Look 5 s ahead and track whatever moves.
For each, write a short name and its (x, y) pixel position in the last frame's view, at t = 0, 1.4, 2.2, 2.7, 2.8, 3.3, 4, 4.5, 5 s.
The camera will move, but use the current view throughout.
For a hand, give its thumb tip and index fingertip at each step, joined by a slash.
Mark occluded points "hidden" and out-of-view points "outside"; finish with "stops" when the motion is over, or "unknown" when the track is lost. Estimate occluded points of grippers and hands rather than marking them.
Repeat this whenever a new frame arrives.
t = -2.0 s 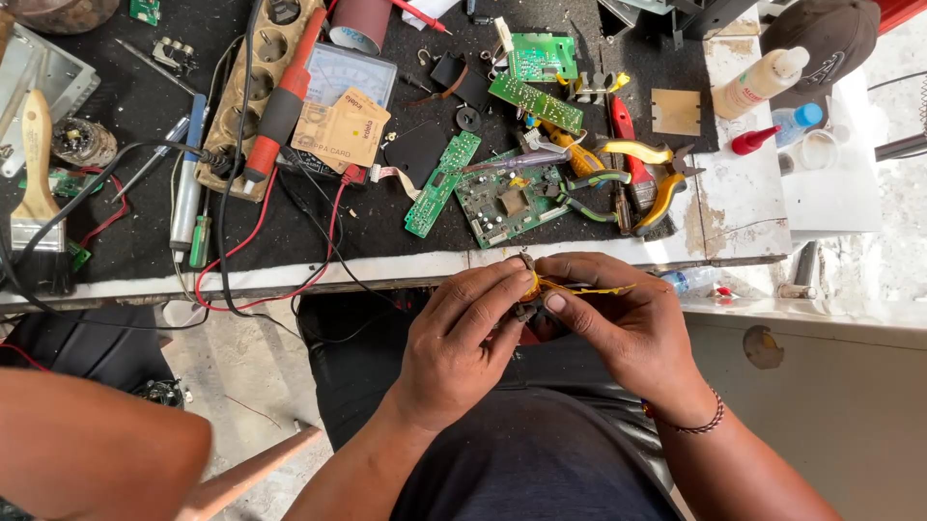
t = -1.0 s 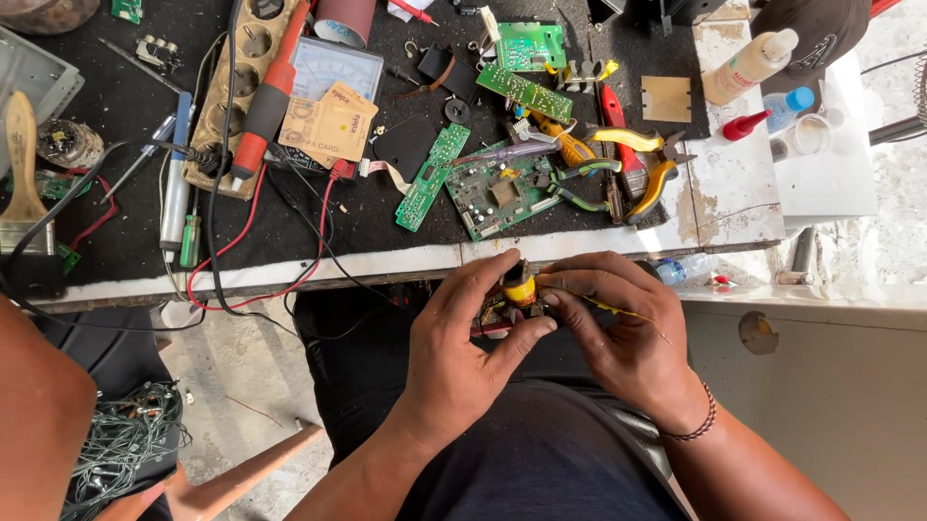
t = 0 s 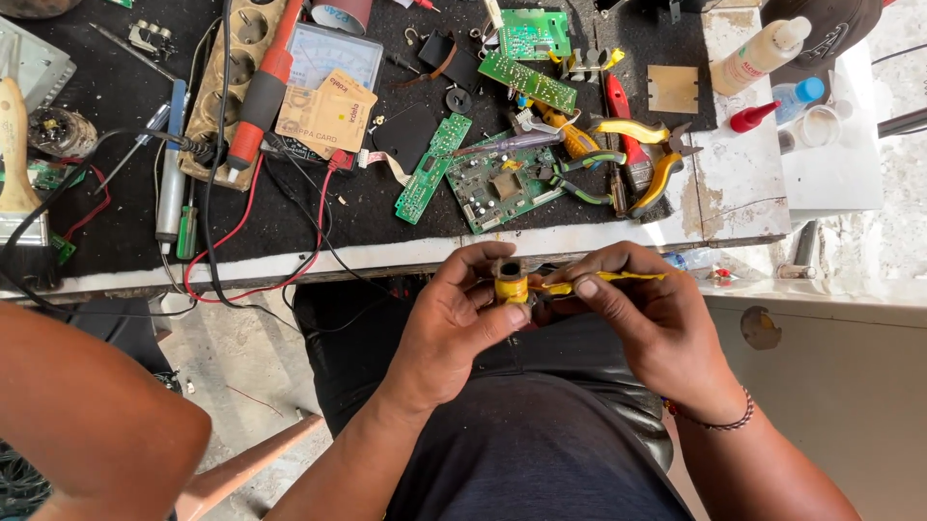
small transformer bobbin with yellow tape: (511, 289) (524, 356) (421, 242) (530, 303) (533, 309) (480, 256) (451, 234) (512, 265) (494, 260)
strand of copper wire and yellow tape: (608, 276) (686, 214) (690, 202) (594, 327) (599, 389) (543, 317) (547, 316) (539, 348) (528, 303)
left hand: (521, 312)/(511, 251) (508, 349)/(518, 338) (383, 241)/(408, 233) (510, 319)/(514, 290) (537, 362)/(517, 296) (482, 279)/(464, 240) (454, 255)/(433, 221) (470, 281)/(504, 260) (496, 274)/(476, 244)
right hand: (582, 283)/(567, 284) (709, 200)/(698, 210) (758, 212)/(747, 162) (540, 334)/(544, 286) (544, 335)/(555, 307) (572, 347)/(574, 345) (583, 344)/(588, 341) (529, 322)/(517, 309) (546, 324)/(547, 338)

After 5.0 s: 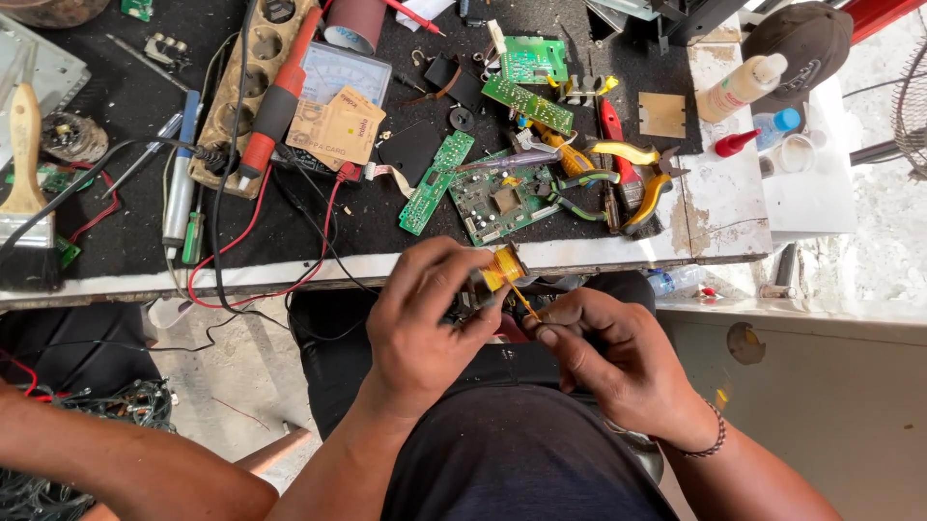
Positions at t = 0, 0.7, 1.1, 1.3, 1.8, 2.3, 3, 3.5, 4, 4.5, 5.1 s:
small transformer bobbin with yellow tape: (500, 269) (415, 223) (463, 316) (364, 211) (468, 261) (527, 327) (450, 254) (451, 246) (521, 314) (430, 267) (418, 222)
strand of copper wire and yellow tape: (530, 311) (556, 306) (667, 248) (628, 267) (521, 289) (552, 281) (613, 271) (537, 344) (573, 358) (585, 360) (557, 330)
left hand: (501, 283)/(484, 253) (400, 239)/(410, 220) (475, 321)/(460, 312) (364, 228)/(354, 207) (455, 284)/(464, 246) (504, 325)/(529, 300) (456, 277)/(438, 248) (452, 274)/(443, 232) (500, 323)/(519, 292) (395, 254)/(463, 257) (429, 250)/(395, 216)
right hand: (548, 331)/(548, 345) (595, 324)/(593, 329) (705, 245)/(701, 245) (675, 283)/(674, 291) (559, 330)/(541, 268) (571, 275)/(571, 284) (643, 276)/(645, 288) (587, 346)/(557, 266) (558, 274)/(552, 282) (554, 279)/(553, 284) (595, 362)/(585, 348)

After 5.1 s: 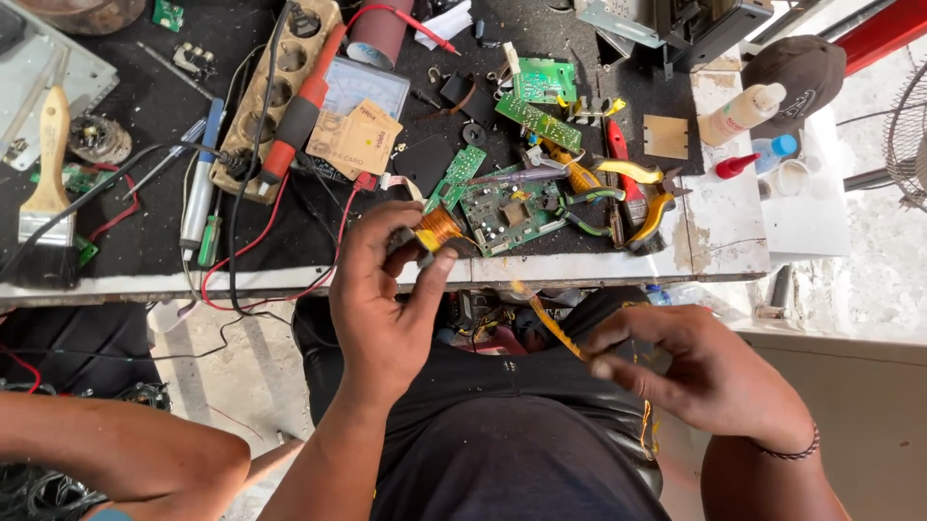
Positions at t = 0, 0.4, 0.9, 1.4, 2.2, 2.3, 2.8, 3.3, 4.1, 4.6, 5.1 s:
small transformer bobbin with yellow tape: (436, 230) (501, 269) (514, 276) (508, 280) (451, 249) (470, 266) (527, 346) (489, 291) (497, 268) (500, 287) (509, 335)
strand of copper wire and yellow tape: (565, 339) (597, 376) (573, 331) (574, 376) (588, 376) (590, 376) (598, 377) (623, 376) (608, 401) (567, 383) (597, 394)
left hand: (445, 257)/(415, 223) (493, 289)/(488, 265) (508, 298)/(516, 287) (509, 308)/(493, 258) (420, 252)/(461, 242) (442, 265)/(473, 254) (508, 329)/(528, 315) (465, 295)/(485, 276) (479, 283)/(485, 256) (469, 270)/(522, 287) (489, 307)/(532, 306)
right hand: (602, 371)/(591, 357) (554, 323)/(518, 281) (532, 345)/(540, 236) (540, 314)/(531, 339) (545, 299)/(529, 323) (553, 318)/(519, 289) (559, 307)/(552, 328) (571, 274)/(559, 297) (534, 291)/(538, 295) (553, 271)/(567, 287) (544, 318)/(532, 321)

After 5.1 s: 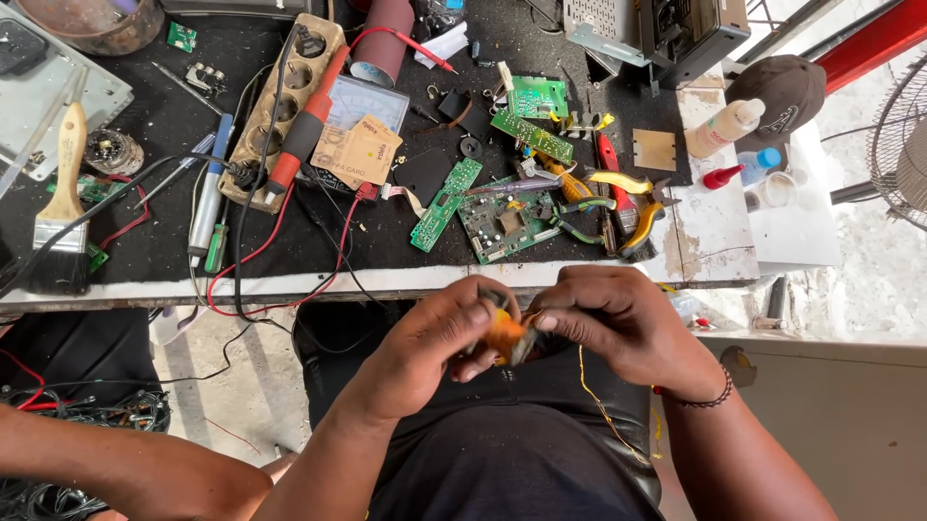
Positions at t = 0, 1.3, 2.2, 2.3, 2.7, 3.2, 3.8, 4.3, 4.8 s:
small transformer bobbin with yellow tape: (504, 334) (439, 243) (426, 237) (429, 270) (433, 243) (485, 274) (511, 322) (479, 349) (397, 234)
strand of copper wire and yellow tape: (588, 388) (568, 362) (486, 326) (718, 352) (558, 346) (600, 395) (622, 372) (592, 333) (503, 340)
left hand: (485, 307)/(526, 307) (446, 271)/(419, 236) (396, 242)/(434, 239) (391, 257)/(451, 254) (433, 259)/(419, 232) (480, 294)/(473, 253) (504, 333)/(508, 290) (464, 326)/(500, 327) (361, 234)/(403, 224)
right hand: (537, 317)/(526, 320) (578, 405)/(560, 287) (503, 366)/(505, 369) (530, 317)/(520, 332) (621, 379)/(596, 383) (771, 380)/(541, 331) (579, 272)/(575, 293) (569, 246)/(550, 260) (539, 372)/(526, 375)

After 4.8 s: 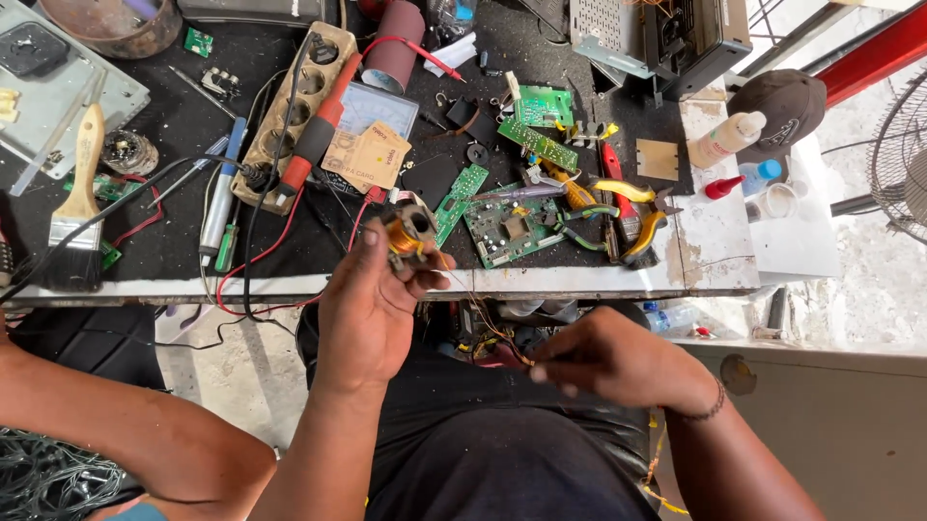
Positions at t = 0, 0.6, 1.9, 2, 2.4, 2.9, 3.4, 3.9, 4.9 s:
small transformer bobbin with yellow tape: (407, 237) (501, 316) (495, 288) (513, 301) (477, 260) (467, 282) (343, 210) (487, 288) (475, 297)
strand of copper wire and yellow tape: (507, 343) (583, 380) (590, 386) (554, 372) (529, 329) (606, 266) (486, 274) (564, 400) (629, 386)
left hand: (372, 236)/(413, 228) (479, 305)/(507, 283) (479, 295)/(493, 268) (499, 307)/(506, 274) (481, 275)/(465, 239) (471, 296)/(459, 266) (301, 221)/(343, 205) (470, 293)/(482, 263) (447, 285)/(488, 269)
right hand: (542, 375)/(529, 378) (535, 314)/(523, 326) (550, 338)/(516, 274) (524, 338)/(496, 306) (549, 366)/(545, 364) (618, 276)/(611, 285) (558, 318)/(539, 316) (695, 479)/(516, 333) (549, 290)/(544, 303)

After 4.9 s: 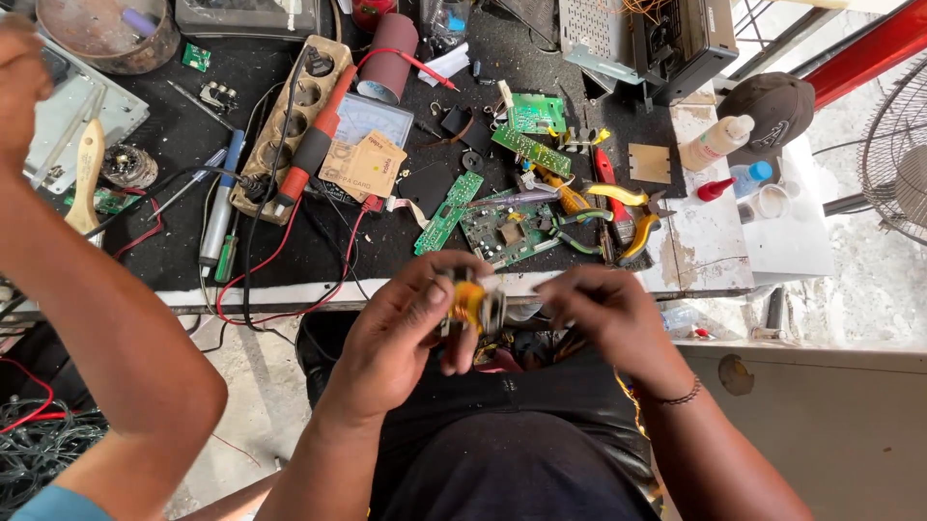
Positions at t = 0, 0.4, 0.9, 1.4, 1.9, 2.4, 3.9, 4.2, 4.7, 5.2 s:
small transformer bobbin with yellow tape: (471, 302) (429, 246) (431, 295) (516, 349) (485, 320) (456, 257) (436, 245) (484, 279) (508, 301) (480, 289)
strand of copper wire and yellow tape: (626, 388) (515, 385) (546, 351) (541, 336) (570, 251) (526, 364) (622, 432) (623, 417) (621, 407) (621, 397)
left hand: (443, 291)/(483, 275) (403, 255)/(424, 230) (398, 263)/(451, 249) (511, 324)/(547, 310) (475, 303)/(495, 288) (439, 264)/(447, 229) (404, 241)/(429, 216) (462, 282)/(478, 246) (499, 297)/(508, 249) (477, 288)/(478, 256)
right hand: (545, 295)/(540, 308) (548, 407)/(552, 412) (576, 350)/(571, 346) (555, 340)/(541, 356) (599, 256)/(591, 264) (562, 383)/(511, 313) (532, 365)/(530, 365) (555, 350)/(518, 286) (585, 302)/(585, 314) (643, 246)/(653, 275)

